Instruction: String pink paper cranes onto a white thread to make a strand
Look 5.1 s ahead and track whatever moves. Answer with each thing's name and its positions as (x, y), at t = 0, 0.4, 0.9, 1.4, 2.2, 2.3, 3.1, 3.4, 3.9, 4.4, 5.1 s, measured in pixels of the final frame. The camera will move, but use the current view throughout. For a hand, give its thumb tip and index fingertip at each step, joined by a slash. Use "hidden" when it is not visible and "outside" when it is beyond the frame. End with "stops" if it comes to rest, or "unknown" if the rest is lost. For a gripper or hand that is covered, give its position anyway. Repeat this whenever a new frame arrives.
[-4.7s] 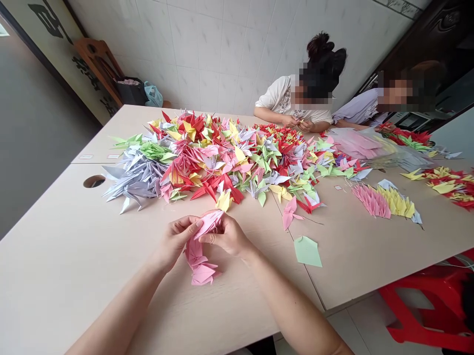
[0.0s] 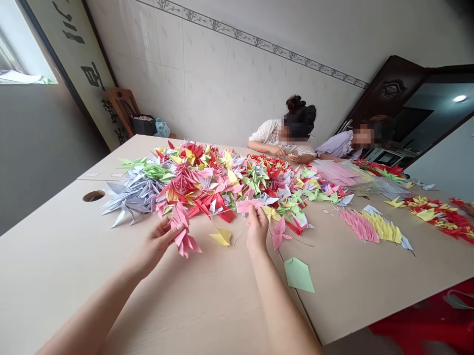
strand of pink paper cranes: (184, 229) (192, 234) (193, 250) (205, 241) (239, 209) (236, 211) (235, 210) (232, 212) (220, 216) (236, 210) (230, 213)
left hand: (186, 226)/(185, 228) (192, 235)/(191, 244) (195, 243)/(192, 250) (197, 246)/(194, 254) (191, 244)/(193, 247) (191, 248)/(193, 247) (185, 249)/(187, 251) (189, 264)/(181, 257) (185, 254)/(182, 249) (188, 243)/(189, 236) (195, 242)/(186, 237)

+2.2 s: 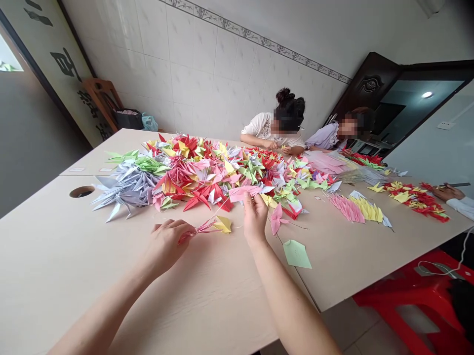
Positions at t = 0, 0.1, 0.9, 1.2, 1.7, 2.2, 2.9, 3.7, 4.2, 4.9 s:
strand of pink paper cranes: (238, 195) (236, 197) (234, 197) (232, 198) (220, 204) (236, 197) (230, 199) (231, 198) (237, 196) (241, 193)
left hand: (193, 233)/(194, 236) (193, 236)/(194, 236) (186, 238)/(188, 241) (191, 252)/(182, 247) (187, 243)/(183, 239) (189, 232)/(189, 226) (196, 230)/(187, 227) (199, 226)/(195, 223) (197, 221)/(197, 221) (198, 222)/(193, 239)
right hand: (246, 192)/(247, 205) (241, 195)/(241, 208) (239, 195)/(237, 204) (235, 196)/(234, 206) (224, 203)/(227, 213) (239, 194)/(239, 206) (233, 198)/(235, 210) (238, 195)/(235, 204) (242, 193)/(241, 205) (248, 192)/(249, 205)

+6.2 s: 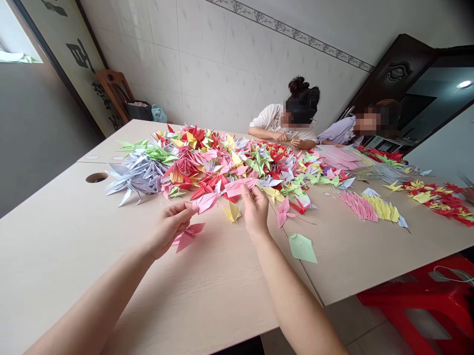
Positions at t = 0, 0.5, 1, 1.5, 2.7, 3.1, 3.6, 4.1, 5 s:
strand of pink paper cranes: (231, 191) (228, 194) (216, 197) (213, 201) (206, 199) (202, 201) (204, 203) (208, 205) (216, 204)
left hand: (201, 207)/(194, 216) (203, 209)/(200, 216) (201, 207)/(201, 213) (208, 212)/(206, 215) (199, 206)/(198, 211) (199, 204)/(196, 211) (202, 207)/(199, 211) (205, 210)/(201, 216) (212, 216)/(207, 224)
right hand: (243, 185)/(249, 201) (240, 187)/(244, 201) (229, 191)/(233, 203) (222, 195)/(217, 203) (219, 199)/(215, 201) (206, 207)/(208, 216) (204, 209)/(205, 209) (205, 207)/(207, 212) (220, 196)/(224, 203)

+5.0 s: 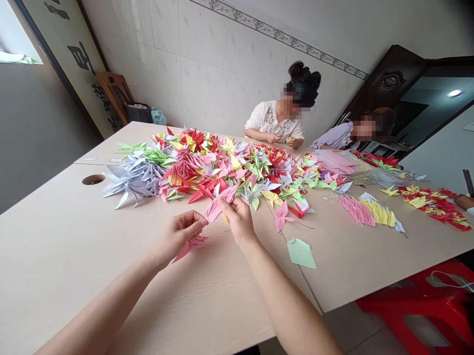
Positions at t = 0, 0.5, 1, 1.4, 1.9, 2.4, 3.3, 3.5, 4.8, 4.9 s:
strand of pink paper cranes: (215, 208) (214, 207) (228, 199) (243, 192) (254, 189) (252, 190) (247, 190) (246, 191) (215, 215) (218, 213)
left hand: (211, 220)/(206, 228) (207, 214)/(208, 221) (196, 240)/(191, 227) (195, 234)/(190, 236) (191, 224)/(189, 224) (192, 224)/(187, 240) (193, 243)/(186, 249) (195, 241)/(191, 237) (202, 229)/(206, 228) (201, 228)/(203, 230)
right hand: (219, 200)/(223, 207) (216, 201)/(222, 209) (230, 194)/(230, 198) (246, 188)/(244, 192) (260, 184)/(256, 188) (257, 185)/(255, 189) (251, 186)/(248, 187) (250, 187)/(246, 188) (235, 195)/(236, 201) (235, 197)/(235, 201)

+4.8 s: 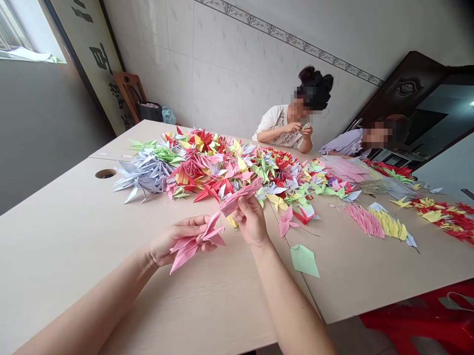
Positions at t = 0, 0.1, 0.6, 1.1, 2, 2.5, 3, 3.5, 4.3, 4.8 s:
strand of pink paper cranes: (221, 215) (224, 213) (213, 227) (220, 211) (239, 198) (233, 200) (216, 216) (214, 222) (213, 209) (216, 207)
left hand: (207, 229)/(210, 228) (206, 227)/(207, 229) (207, 238)/(206, 241) (209, 222)/(218, 222) (198, 236)/(189, 243) (197, 236)/(199, 231) (207, 232)/(204, 238) (205, 242)/(202, 247) (209, 222)/(210, 226) (212, 217)/(213, 217)
right hand: (241, 196)/(241, 203) (241, 198)/(241, 202) (219, 220)/(221, 220) (226, 199)/(225, 204) (250, 189)/(247, 193) (242, 193)/(239, 195) (226, 199)/(226, 206) (227, 198)/(230, 210) (221, 203)/(220, 211) (225, 201)/(220, 204)

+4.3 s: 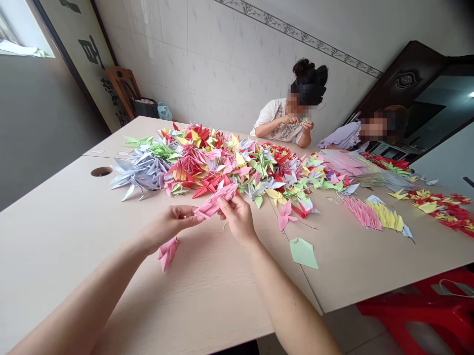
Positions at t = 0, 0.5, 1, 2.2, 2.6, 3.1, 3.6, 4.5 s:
strand of pink paper cranes: (212, 204) (215, 203) (220, 200) (213, 204) (222, 196) (218, 199) (216, 199) (227, 195)
right hand: (219, 199)/(219, 207) (223, 196)/(218, 199) (229, 192)/(226, 195) (224, 200)/(219, 200) (234, 191)/(232, 198) (230, 191)/(232, 205) (220, 196)/(219, 198) (233, 190)/(230, 191)

